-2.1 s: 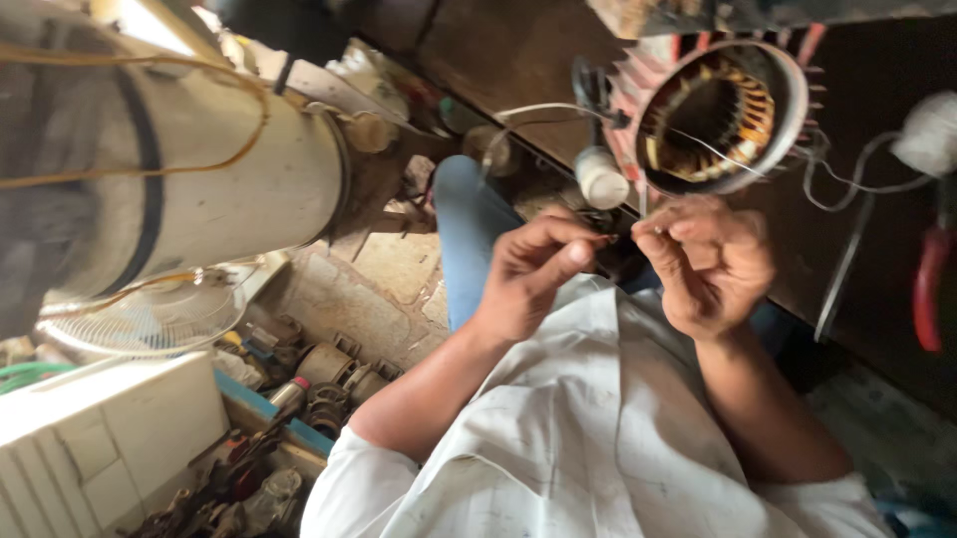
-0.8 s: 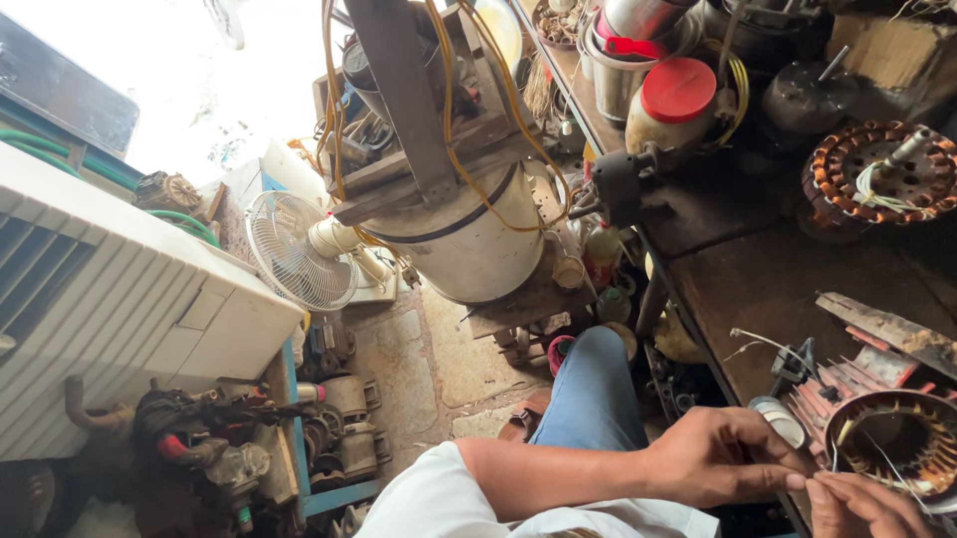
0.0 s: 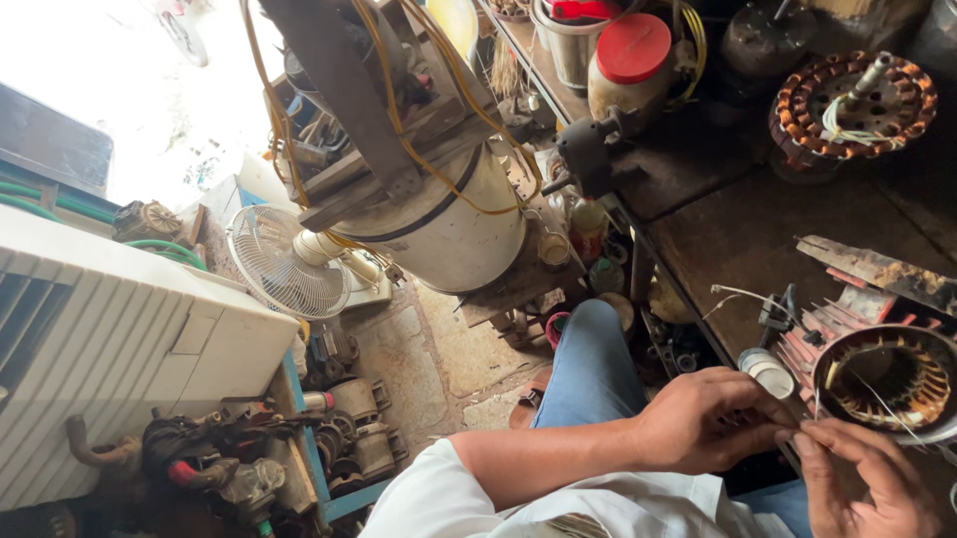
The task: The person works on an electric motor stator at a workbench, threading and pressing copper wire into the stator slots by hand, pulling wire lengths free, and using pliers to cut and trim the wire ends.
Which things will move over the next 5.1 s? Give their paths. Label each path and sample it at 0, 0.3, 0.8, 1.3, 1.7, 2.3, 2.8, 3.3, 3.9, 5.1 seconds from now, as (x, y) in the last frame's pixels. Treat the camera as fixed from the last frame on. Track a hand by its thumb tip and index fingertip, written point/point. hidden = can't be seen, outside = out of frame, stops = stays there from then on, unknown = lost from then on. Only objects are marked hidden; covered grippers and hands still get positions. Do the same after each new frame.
white binding thread: (818, 403) (879, 399) (822, 432) (824, 436) (826, 440) (865, 461) (915, 478) outside (925, 499) (956, 465)
thin copper wire needle: hidden hidden (773, 449) (791, 458) (766, 426) hidden hidden hidden hidden (865, 408)
left hand: (780, 444)/(771, 428) (772, 438)/(775, 424) (759, 455)/(760, 436) (747, 447)/(785, 433) (731, 403)/(760, 411) (767, 425)/(818, 436) (851, 535)/(872, 467) (892, 501)/(876, 429) (905, 480)/(930, 460) (848, 440)/(885, 443)
right hand: (807, 441)/(815, 440) (800, 434)/(813, 429) (787, 458)/(801, 457) (814, 469)/(825, 484) (822, 504)/(820, 512) (830, 503)/(855, 504) outside (956, 534)/outside outside outside

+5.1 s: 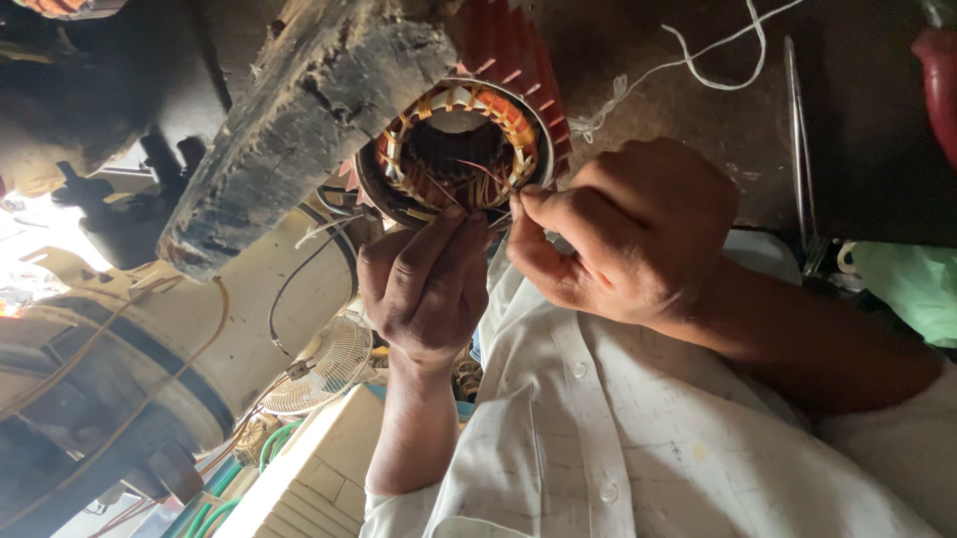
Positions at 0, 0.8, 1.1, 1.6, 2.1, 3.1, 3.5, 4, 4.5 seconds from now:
white binding thread: (505, 209) (508, 209) (513, 208) (436, 233) (434, 219) (430, 217) (435, 200) hidden hidden
left hand: (482, 223)/(481, 218) (484, 220)/(483, 216) (484, 219)/(484, 214) (443, 254)/(410, 264) (432, 249)/(382, 244) (436, 245)/(393, 238) (431, 245)/(391, 242) (424, 251)/(386, 251) (405, 267)/(361, 268)
right hand: (529, 196)/(548, 206) (534, 216)/(555, 232) (509, 231)/(534, 240) (467, 199)/(448, 180) (485, 194)/(457, 167) (460, 174)/(424, 174) (471, 165)/(447, 170) (451, 212)/(438, 208) (442, 249)/(446, 233)

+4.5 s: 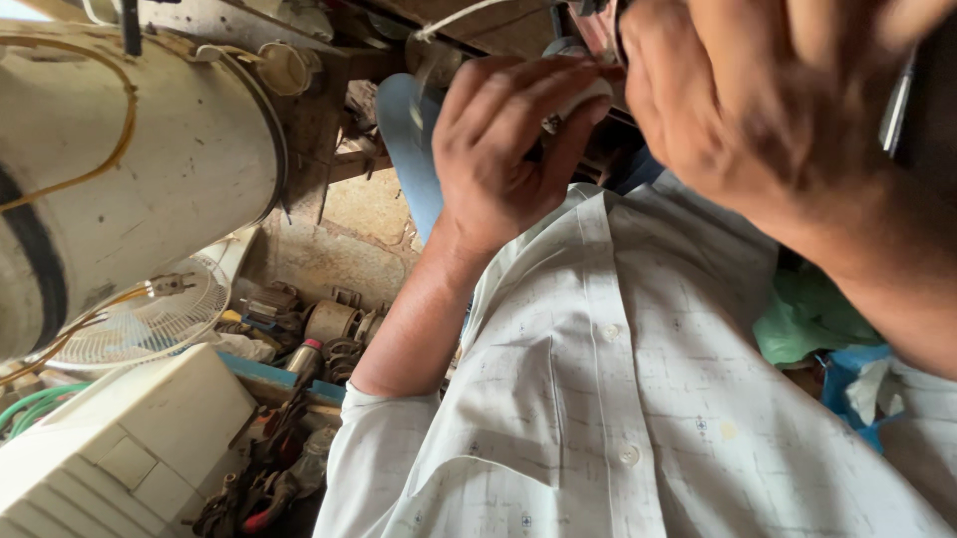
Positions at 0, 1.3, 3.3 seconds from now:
white binding thread: hidden outside (673, 68)
left hand: (599, 101)/(591, 63) (629, 91)/(635, 86) (571, 116)/(591, 125)
right hand: (695, 76)/(690, 65) (817, 62)/(807, 60) (743, 57)/(770, 38)

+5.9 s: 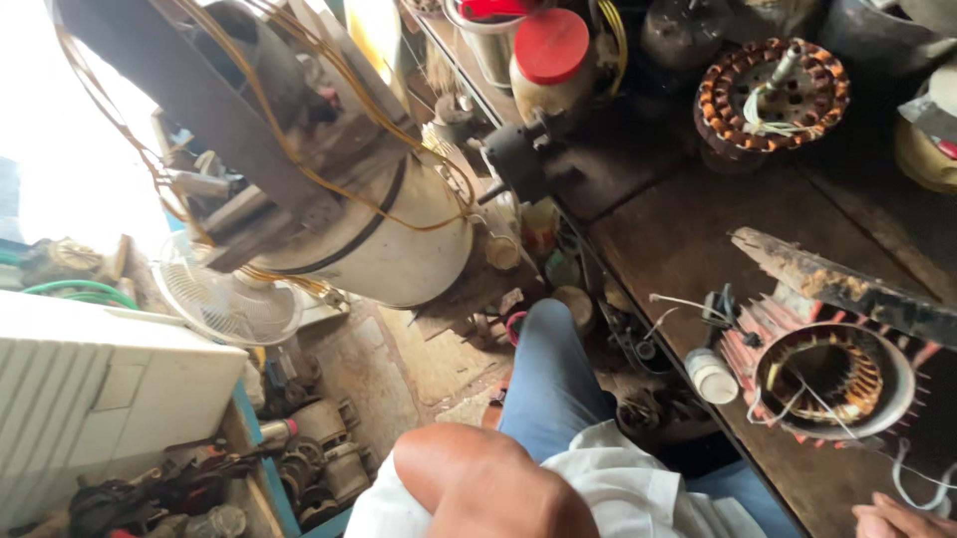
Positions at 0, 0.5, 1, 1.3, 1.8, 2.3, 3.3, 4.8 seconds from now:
white binding thread: (815, 400) (815, 400) (815, 400) (795, 408) (791, 401) (807, 392) (803, 396) (810, 407)
right hand: (863, 450)/(889, 447) outside outside (748, 438)/(760, 431) (783, 422)/(798, 418) (810, 409)/(826, 414) (796, 416)/(806, 421) (812, 426)/(816, 425)

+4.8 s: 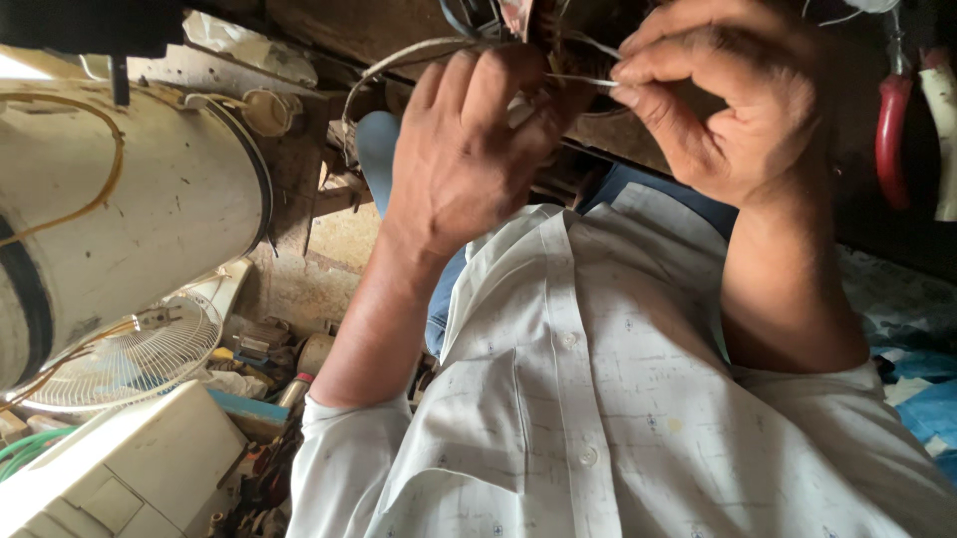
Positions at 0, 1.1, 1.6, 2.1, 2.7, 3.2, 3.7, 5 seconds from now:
white binding thread: (595, 81) (566, 83) (570, 104) (551, 111) (552, 97) (576, 92) (592, 65) (561, 76)
left hand: (543, 127)/(577, 97) (547, 131)/(537, 133) (556, 91)/(545, 80) (539, 97)/(491, 71) (552, 162)/(513, 92) (545, 94)/(543, 70) (532, 101)/(528, 83) (530, 102)/(533, 79)
right hand: (633, 80)/(636, 76) (587, 88)/(605, 86) (569, 123)/(596, 104) (560, 141)/(591, 117) (572, 88)/(585, 74) (606, 46)/(593, 22) (637, 94)/(641, 64) (618, 79)/(620, 82)

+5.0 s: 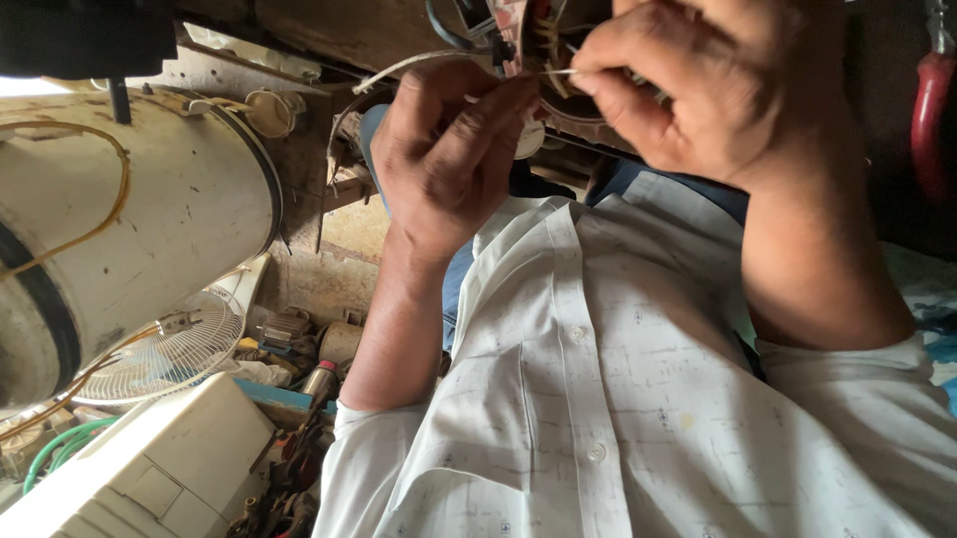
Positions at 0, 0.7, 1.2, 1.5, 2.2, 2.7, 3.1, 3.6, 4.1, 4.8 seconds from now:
white binding thread: (559, 72) (604, 40) (595, 41) (596, 30) (642, 25) (657, 39) (654, 44) (657, 52) (662, 64) (575, 142)
left hand: (528, 99)/(529, 78) (515, 113)/(553, 73) (505, 109)/(543, 78) (504, 107)/(543, 77) (508, 111)/(548, 75) (532, 97)/(529, 87) (499, 102)/(527, 90) (507, 90)/(513, 92) (520, 90)/(519, 90) (559, 137)/(553, 128)
right hand: (621, 69)/(623, 72) (642, 73)/(659, 23) (675, 51)/(653, 18) (695, 41)/(650, 22) (780, 37)/(757, 19) (762, 32)/(742, 31) (753, 37)/(729, 53) (718, 41)/(699, 65) (722, 62)/(716, 92) (587, 196)/(584, 207)

